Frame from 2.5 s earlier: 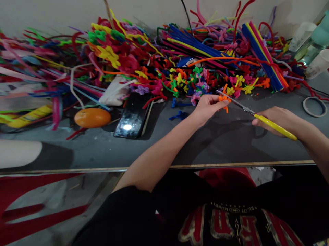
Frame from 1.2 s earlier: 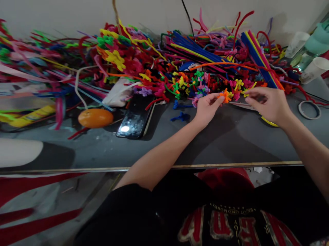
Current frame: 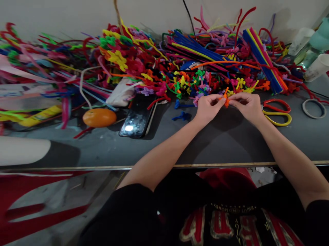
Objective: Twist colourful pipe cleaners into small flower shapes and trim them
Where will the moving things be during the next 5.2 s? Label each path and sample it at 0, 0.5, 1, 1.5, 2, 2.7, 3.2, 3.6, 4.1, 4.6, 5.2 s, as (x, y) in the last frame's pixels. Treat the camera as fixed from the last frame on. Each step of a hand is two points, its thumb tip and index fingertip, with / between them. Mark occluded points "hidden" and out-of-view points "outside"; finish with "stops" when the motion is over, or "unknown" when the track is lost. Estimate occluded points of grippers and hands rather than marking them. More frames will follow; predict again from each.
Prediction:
small orange pipe cleaner flower: (226, 98) (227, 98) (226, 95) (229, 96) (251, 82) (248, 85) (244, 85) (241, 85) stops
long orange pipe cleaner: (225, 62) (225, 62) (225, 62) (225, 62) (225, 62) (225, 62) (219, 63) (230, 11) (251, 44) (274, 120) (250, 53)
long red pipe cleaner: (270, 66) (270, 66) (270, 66) (270, 66) (270, 66) (270, 66) (270, 66) (270, 66) (270, 66) (276, 139) (241, 96)
left hand: (228, 98)/(227, 100) (228, 99)/(227, 99) (218, 87)/(225, 92) (219, 89)/(227, 96) (225, 96)/(228, 102) (232, 107)/(233, 112) (226, 98)/(229, 103) (217, 88)/(225, 92) (219, 91)/(221, 86) (230, 113)/(234, 114) (231, 114)/(233, 115)
right hand: (227, 101)/(228, 101) (226, 101)/(228, 101) (233, 97)/(229, 96) (228, 101)/(229, 100) (245, 85)/(244, 88) (246, 86)/(243, 84) (208, 65)/(213, 66) (237, 34)/(226, 33) (256, 49)/(247, 46) (280, 130)/(270, 122) (247, 67)/(256, 63)

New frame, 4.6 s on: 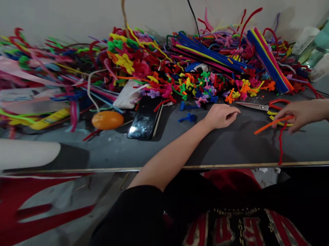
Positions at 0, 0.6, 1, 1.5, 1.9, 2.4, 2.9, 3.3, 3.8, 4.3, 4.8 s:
long orange pipe cleaner: (280, 120) (256, 55) (240, 85) (256, 111) (259, 111) (251, 102) (244, 95) (243, 95) (241, 96) (236, 99) (234, 98)
long red pipe cleaner: (281, 139) (247, 98) (220, 65) stops
left hand: (236, 114)/(239, 115) (237, 115)/(238, 115) (231, 103)/(233, 94) (237, 114)/(237, 113) (237, 114)/(236, 115) (233, 102)/(231, 107) (230, 98)/(231, 100) (231, 96)/(232, 99) (233, 99)/(231, 99) (233, 103)/(234, 99) (230, 100)/(233, 97)
right hand: (285, 130)/(275, 122) (252, 68)/(261, 63) (233, 75)/(242, 86) (252, 104)/(255, 115) (256, 109)/(261, 113) (244, 100)/(240, 97) (240, 95)/(235, 93) (241, 94)/(237, 94) (238, 96)/(234, 98) (232, 100)/(228, 104) (233, 104)/(227, 106)

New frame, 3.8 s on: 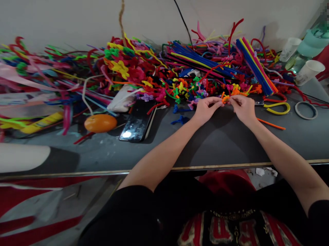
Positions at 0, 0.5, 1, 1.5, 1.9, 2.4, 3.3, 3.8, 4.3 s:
long orange pipe cleaner: (230, 99) (226, 101) (224, 100) (225, 100) (227, 106) (228, 112) (226, 113) (225, 105) (225, 108)
left hand: (224, 102)/(223, 102) (224, 106)/(225, 102) (222, 103)/(225, 100) (222, 105)/(228, 100) (222, 106)/(226, 101) (222, 111)/(225, 113) (223, 113)/(220, 116) (222, 103)/(221, 106) (226, 108)/(222, 110)
right hand: (230, 99)/(226, 101) (224, 103)/(220, 107) (224, 106)/(220, 109) (224, 104)/(223, 108) (227, 109)/(228, 111) (225, 115)/(227, 117) (223, 114)/(227, 116) (223, 107)/(226, 110) (224, 112)/(228, 113)

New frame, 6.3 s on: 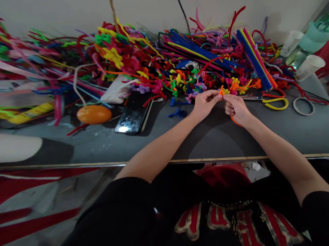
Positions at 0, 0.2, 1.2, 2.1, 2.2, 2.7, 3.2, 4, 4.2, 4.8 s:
long orange pipe cleaner: (222, 94) (221, 94) (223, 94) (221, 93) (221, 93) (222, 93) (221, 96) (221, 93) (220, 93) (224, 109)
left hand: (222, 95)/(221, 95) (221, 94)/(220, 96) (220, 93)/(218, 98) (222, 93)/(219, 97) (221, 93)/(219, 98) (222, 94)/(219, 98) (223, 100)/(224, 94) (221, 92)/(219, 96) (219, 92)/(218, 95) (222, 107)/(225, 107)
right hand: (221, 95)/(226, 100) (219, 95)/(223, 100) (226, 96)/(225, 91) (220, 94)/(221, 96) (220, 95)/(220, 97) (221, 96)/(222, 100) (221, 96)/(224, 103) (219, 95)/(219, 101) (217, 95)/(219, 99) (223, 110)/(226, 111)

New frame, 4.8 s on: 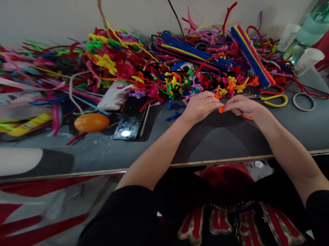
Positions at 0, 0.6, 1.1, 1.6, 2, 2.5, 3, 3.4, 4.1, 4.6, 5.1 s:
long orange pipe cleaner: (222, 109) (222, 105) (219, 96) (220, 96) (221, 108) (224, 103) stops
left hand: (220, 107)/(223, 107) (221, 104)/(223, 102) (220, 95)/(218, 101) (219, 96)/(220, 98) (216, 106)/(221, 104) (218, 103)/(217, 106) (218, 99)/(218, 100) (218, 104)/(218, 105) (223, 101)/(220, 106) (224, 99)/(219, 107) (222, 100)/(221, 100)
right hand: (221, 110)/(224, 111) (220, 107)/(224, 107) (216, 96)/(221, 100) (217, 93)/(222, 100) (219, 107)/(222, 107) (221, 105)/(221, 106) (222, 102)/(221, 103) (220, 105)/(220, 106) (218, 103)/(223, 104) (216, 103)/(222, 104) (220, 103)/(223, 105)

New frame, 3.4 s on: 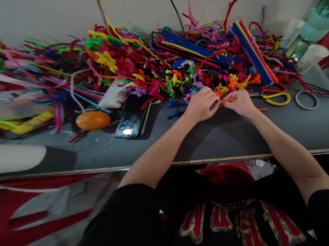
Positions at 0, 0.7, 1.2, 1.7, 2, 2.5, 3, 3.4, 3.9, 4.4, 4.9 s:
long orange pipe cleaner: (225, 101) (223, 101) (222, 101) (223, 101) (222, 101) (224, 101) (225, 100) (221, 94) (222, 93) (220, 92) (224, 103)
left hand: (220, 102)/(219, 103) (224, 99)/(221, 104) (226, 97)/(220, 105) (223, 98)/(222, 98) (219, 99)/(221, 100) (220, 100)/(222, 101) (220, 102)/(222, 98) (220, 97)/(220, 100) (225, 97)/(220, 97) (222, 94)/(218, 95) (220, 99)/(222, 98)
right hand: (221, 103)/(221, 104) (219, 101)/(225, 102) (217, 101)/(223, 103) (221, 101)/(224, 103) (223, 102)/(223, 104) (223, 101)/(223, 103) (224, 100)/(222, 102) (230, 90)/(227, 88) (220, 93)/(221, 95) (221, 97)/(218, 100) (222, 101)/(226, 105)

